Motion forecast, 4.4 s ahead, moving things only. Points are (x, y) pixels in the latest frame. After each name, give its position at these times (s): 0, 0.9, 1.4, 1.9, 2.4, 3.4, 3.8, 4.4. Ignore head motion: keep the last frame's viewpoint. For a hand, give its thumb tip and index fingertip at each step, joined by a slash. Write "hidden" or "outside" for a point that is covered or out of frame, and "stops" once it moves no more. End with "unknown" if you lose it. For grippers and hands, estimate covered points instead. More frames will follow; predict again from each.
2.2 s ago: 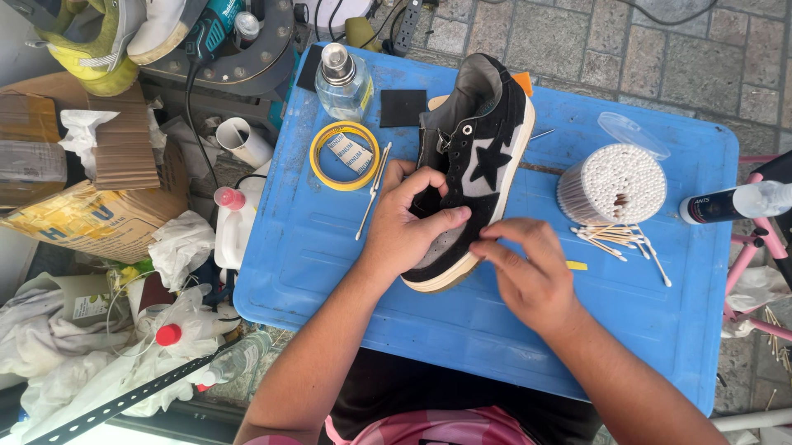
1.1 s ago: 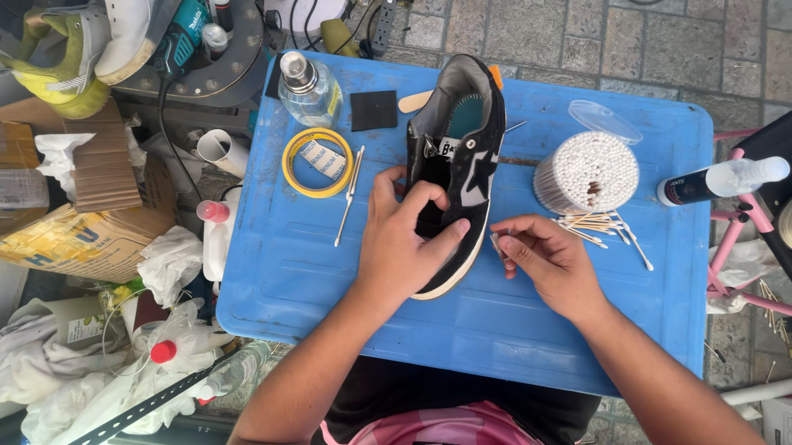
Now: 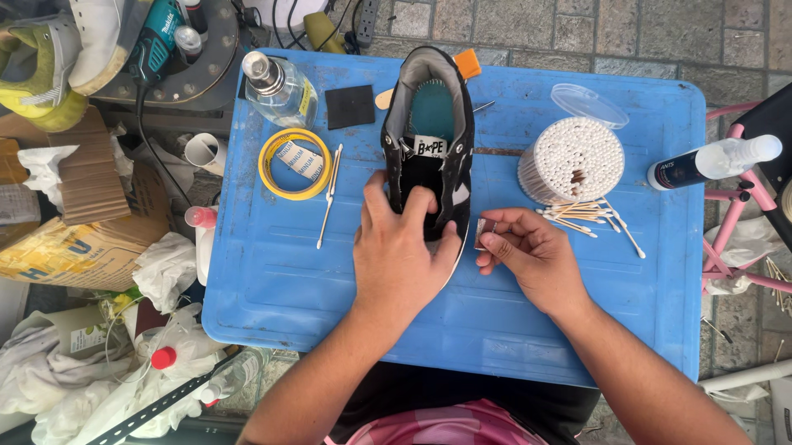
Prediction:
small folded sandpaper piece: (484, 234) (473, 236) (470, 251) (471, 251) (472, 251) (476, 249) (461, 275) (478, 247)
left hand: (453, 229)/(429, 209) (454, 221)/(428, 214) (456, 220)/(435, 200) (457, 219)/(440, 194) (457, 220)/(439, 193) stops
right hand: (489, 238)/(482, 218) (482, 233)/(480, 224) (477, 246)/(480, 239) (476, 245)/(483, 242) (480, 247)/(488, 244) (486, 244)/(492, 241) (470, 269)/(478, 266) (490, 244)/(498, 242)

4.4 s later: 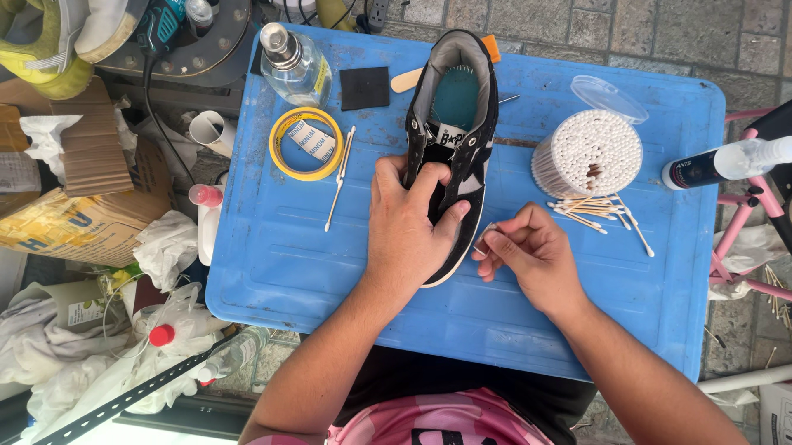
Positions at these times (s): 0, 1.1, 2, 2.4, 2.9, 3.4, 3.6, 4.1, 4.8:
black and grey sneaker: (450, 156) (447, 154) (447, 156) (449, 149) (417, 121) stops
small folded sandpaper piece: (484, 239) (478, 244) (470, 257) (475, 242) (475, 227) (455, 204) (455, 203) (454, 203) (449, 211)
left hand: (465, 206)/(448, 177) (465, 205)/(447, 175) (473, 211)/(439, 199) (464, 214)/(439, 208) (436, 177)/(415, 164) (436, 180)/(413, 170) (438, 182)/(417, 159) (439, 181)/(345, 105) (439, 184)/(371, 108)
right hand: (495, 236)/(504, 235) (487, 246)/(499, 241) (479, 259)/(483, 248) (478, 251)/(479, 226) (477, 237)/(475, 215) (460, 207)/(465, 191) (459, 206)/(465, 189) (458, 206)/(470, 195) (451, 214)/(463, 202)

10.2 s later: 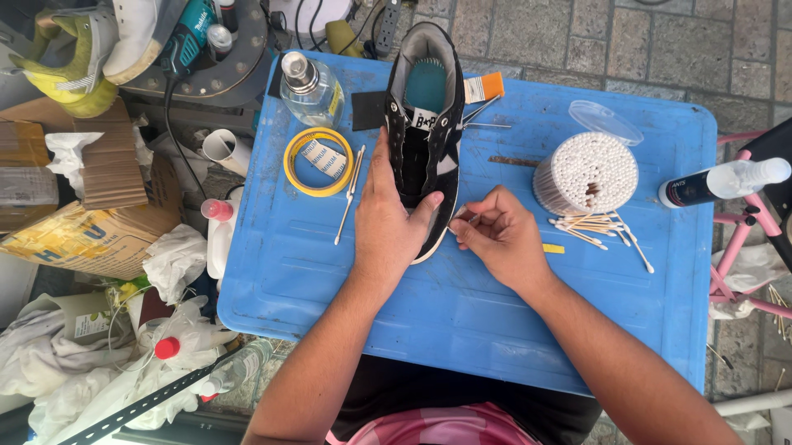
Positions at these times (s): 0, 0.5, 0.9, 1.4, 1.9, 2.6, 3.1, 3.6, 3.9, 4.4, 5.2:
small folded sandpaper piece: (457, 219) (456, 221) (457, 217) (469, 204) (469, 193) (464, 193) (461, 203) (463, 198) (462, 198) (455, 223) (455, 233)
right hand: (456, 224)/(472, 212) (458, 228)/(472, 216) (458, 224)/(472, 211) (468, 210)/(475, 192) (468, 200)/(473, 181) (464, 201)/(471, 185) (459, 207)/(466, 192) (461, 207)/(470, 192) (462, 207)/(471, 192) (454, 230)/(462, 216) (457, 242)/(464, 225)

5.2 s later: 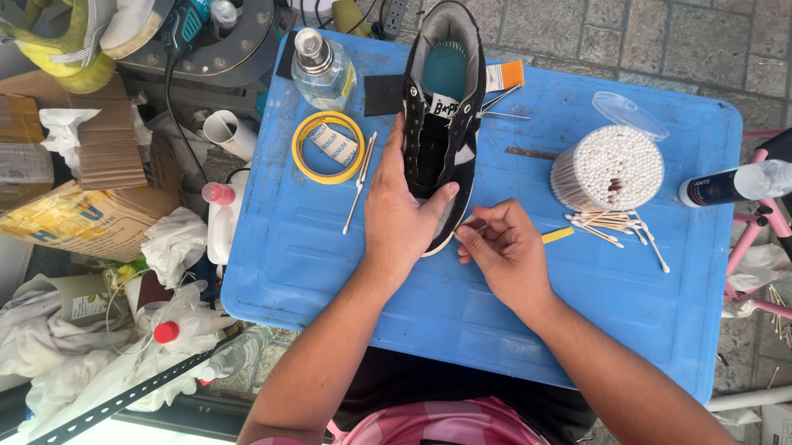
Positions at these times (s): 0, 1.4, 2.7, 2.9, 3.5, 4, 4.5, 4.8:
small folded sandpaper piece: (464, 225) (465, 230) (475, 246) (476, 248) (420, 293) (437, 231) (308, 296) (308, 296)
larger red sandpaper piece with printed back: (335, 143) (335, 143) (335, 143) (335, 143) (353, 149) (411, 206) (493, 254) (497, 257)
small yellow-handled blade: (557, 235) (557, 235) (557, 235) (557, 235) (557, 235) (557, 235) (530, 243) (528, 245)
left hand: (457, 190)/(397, 114) (458, 190)/(398, 115) (473, 247)/(474, 232) (473, 264)/(472, 239) (338, 155)/(348, 149) (401, 212)/(389, 194) (481, 253)/(477, 233) (487, 267)/(473, 258)
right hand: (465, 234)/(473, 217) (466, 238)/(474, 221) (492, 249)/(486, 236) (490, 256)/(489, 239) (430, 297)/(424, 285) (437, 247)/(434, 207) (536, 259)/(531, 231) (541, 261)/(542, 246)

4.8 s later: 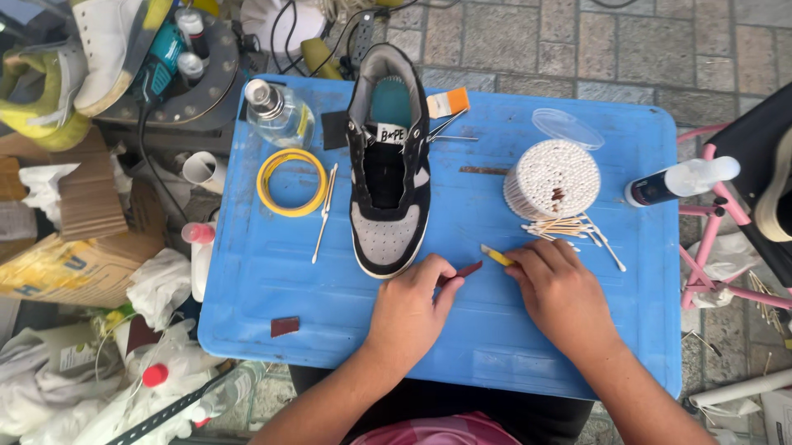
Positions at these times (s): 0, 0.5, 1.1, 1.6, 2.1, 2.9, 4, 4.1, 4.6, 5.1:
larger red sandpaper piece with printed back: (465, 271) (467, 261) (471, 270) (468, 270) (471, 273) (475, 261) (481, 260) (482, 261) (482, 260) (479, 254)
small yellow-handled blade: (497, 256) (502, 258) (497, 267) (481, 271) (502, 269) (524, 260) (505, 259) (504, 261) (497, 261) (494, 262)
left hand: (460, 281)/(445, 274) (462, 274)/(459, 245) (475, 289)/(471, 238) (473, 292)/(472, 248) (476, 299)/(469, 255) (476, 274)/(474, 251) (481, 266)/(478, 256) (482, 267)/(479, 257) (475, 262)/(476, 253) (474, 256)/(469, 254)
right hand: (512, 270)/(511, 255) (511, 271)/(505, 259) (498, 280)/(499, 267) (483, 283)/(482, 270) (482, 291)/(483, 261) (510, 278)/(508, 253) (514, 272)/(514, 261) (511, 276)/(511, 264) (500, 274)/(499, 264) (499, 277)/(495, 263)

